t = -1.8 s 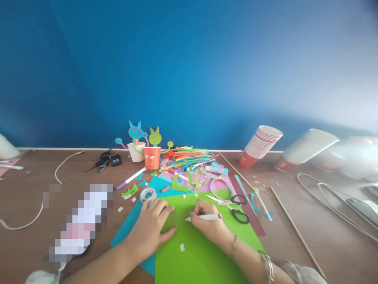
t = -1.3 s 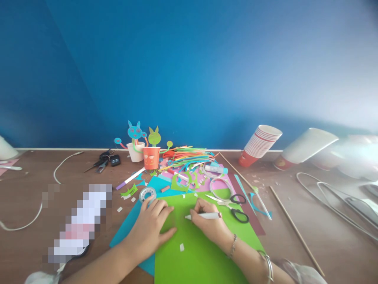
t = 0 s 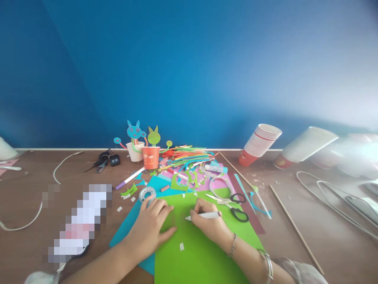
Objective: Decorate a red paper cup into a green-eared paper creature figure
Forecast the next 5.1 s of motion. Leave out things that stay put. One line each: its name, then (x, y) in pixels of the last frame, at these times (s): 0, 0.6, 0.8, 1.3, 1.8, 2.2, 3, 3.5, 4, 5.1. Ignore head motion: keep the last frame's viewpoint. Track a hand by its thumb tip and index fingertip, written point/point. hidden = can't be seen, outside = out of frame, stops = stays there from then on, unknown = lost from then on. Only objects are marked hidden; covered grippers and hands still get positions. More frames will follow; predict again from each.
white marker with dusky pink end: (203, 216) (203, 216) (203, 216) (202, 215) (202, 215) (203, 215) (209, 199) (213, 207) (211, 215) (210, 216)
left hand: (175, 225)/(176, 211) (175, 226)/(176, 211) (175, 226)/(176, 211) (175, 225)/(176, 210) (175, 227)/(176, 210) (174, 226)/(176, 210) (175, 225)/(178, 213) (181, 246)/(188, 229) stops
right hand: (192, 213)/(198, 218) (191, 212)/(197, 218) (192, 213)/(197, 218) (191, 212)/(197, 218) (190, 213)/(196, 218) (192, 213)/(197, 218) (198, 192)/(203, 199) (197, 206)/(205, 208) (198, 213)/(205, 217) (196, 214)/(202, 218)

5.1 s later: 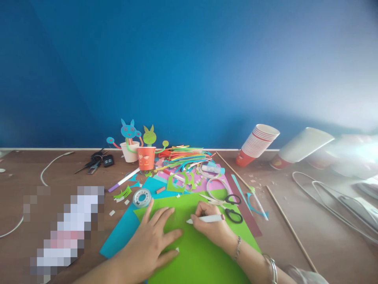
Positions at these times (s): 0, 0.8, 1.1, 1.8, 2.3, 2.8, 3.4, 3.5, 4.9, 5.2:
white marker with dusky pink end: (206, 219) (207, 218) (208, 218) (207, 220) (207, 217) (207, 218) (206, 218) (206, 217) (207, 203) (209, 196)
large green paper sheet: (196, 241) (196, 241) (196, 241) (196, 241) (196, 241) (196, 241) (196, 241) (196, 241) (190, 243) (186, 245)
left hand: (175, 251)/(183, 232) (175, 251)/(183, 232) (175, 251)/(184, 232) (175, 250)/(183, 233) (174, 251)/(183, 233) (175, 250)/(183, 232) (175, 250)/(183, 232) (175, 250)/(183, 233) (179, 254)/(182, 239) (179, 273)/(188, 247)
right hand: (192, 217)/(199, 221) (194, 215)/(200, 219) (195, 215)/(200, 219) (195, 217)/(201, 221) (196, 215)/(201, 219) (194, 215)/(200, 220) (193, 216)/(199, 220) (193, 216)/(199, 220) (193, 198)/(199, 205) (202, 186)/(203, 194)

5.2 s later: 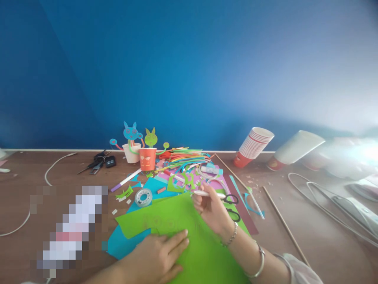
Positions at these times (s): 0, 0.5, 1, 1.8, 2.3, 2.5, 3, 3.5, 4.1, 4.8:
white marker with dusky pink end: (208, 195) (214, 216) (212, 217) (212, 216) (212, 215) (213, 216) (213, 216) (218, 208) (200, 208) (202, 208)
left hand: (179, 269)/(188, 244) (175, 261)/(182, 237) (175, 262)/(182, 237) (174, 261)/(181, 236) (174, 262)/(181, 236) (174, 262)/(182, 236) (173, 262)/(181, 236) (180, 260)/(187, 238) (176, 256)/(178, 231) (173, 246)/(177, 230)
right hand: (201, 185)/(202, 193) (199, 212)/(208, 216) (200, 212)/(207, 218) (200, 213)/(208, 219) (201, 212)/(208, 218) (202, 214)/(209, 218) (202, 214)/(209, 219) (206, 200)/(212, 212) (186, 202)/(192, 209) (190, 198)/(193, 210)

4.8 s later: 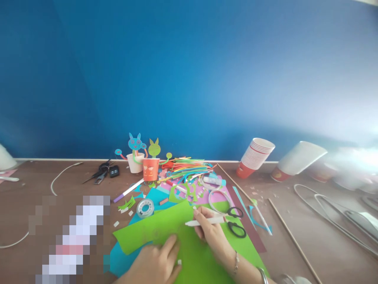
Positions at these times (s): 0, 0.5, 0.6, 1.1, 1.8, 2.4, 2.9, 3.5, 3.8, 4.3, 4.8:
white marker with dusky pink end: (206, 222) (192, 261) (184, 269) (182, 270) (179, 279) (179, 273) (174, 265) (179, 271) stops
white marker with red end: (177, 187) (177, 187) (177, 187) (175, 185) (198, 164) (193, 178) (195, 204) (215, 217) (206, 220) stops
left hand: (175, 264)/(179, 246) (175, 248)/(177, 237) (175, 248)/(175, 248) (172, 244)/(180, 246) (179, 265)/(186, 257) (178, 259)/(185, 246) (165, 252)/(181, 243) (165, 247)/(179, 244) (167, 248)/(177, 248) stops
right hand: (193, 210)/(196, 223) (181, 255)/(183, 251) (173, 276)/(177, 262) (176, 186)/(174, 188) (193, 161)/(190, 164) (186, 188)/(189, 172) (195, 193)/(187, 186) (200, 204)/(199, 216) (189, 215)/(198, 220) stops

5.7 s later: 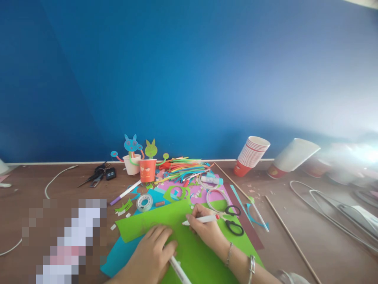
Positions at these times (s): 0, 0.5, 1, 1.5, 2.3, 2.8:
white marker with dusky pink end: (178, 269) (180, 270) (182, 256) (171, 192) (169, 194) (169, 194)
white marker with red end: (201, 219) (202, 220) (201, 219) (219, 220) (214, 217) (212, 216)
left hand: (168, 249)/(176, 247) (168, 249)/(177, 247) (170, 245)/(173, 251) (162, 198)/(159, 200) (169, 236)/(177, 221) (119, 241)/(117, 217)
right hand: (188, 216)/(194, 222) (188, 215)/(194, 221) (186, 214)/(193, 220) (202, 201)/(204, 211) (199, 203)/(202, 213) (198, 204)/(201, 213)

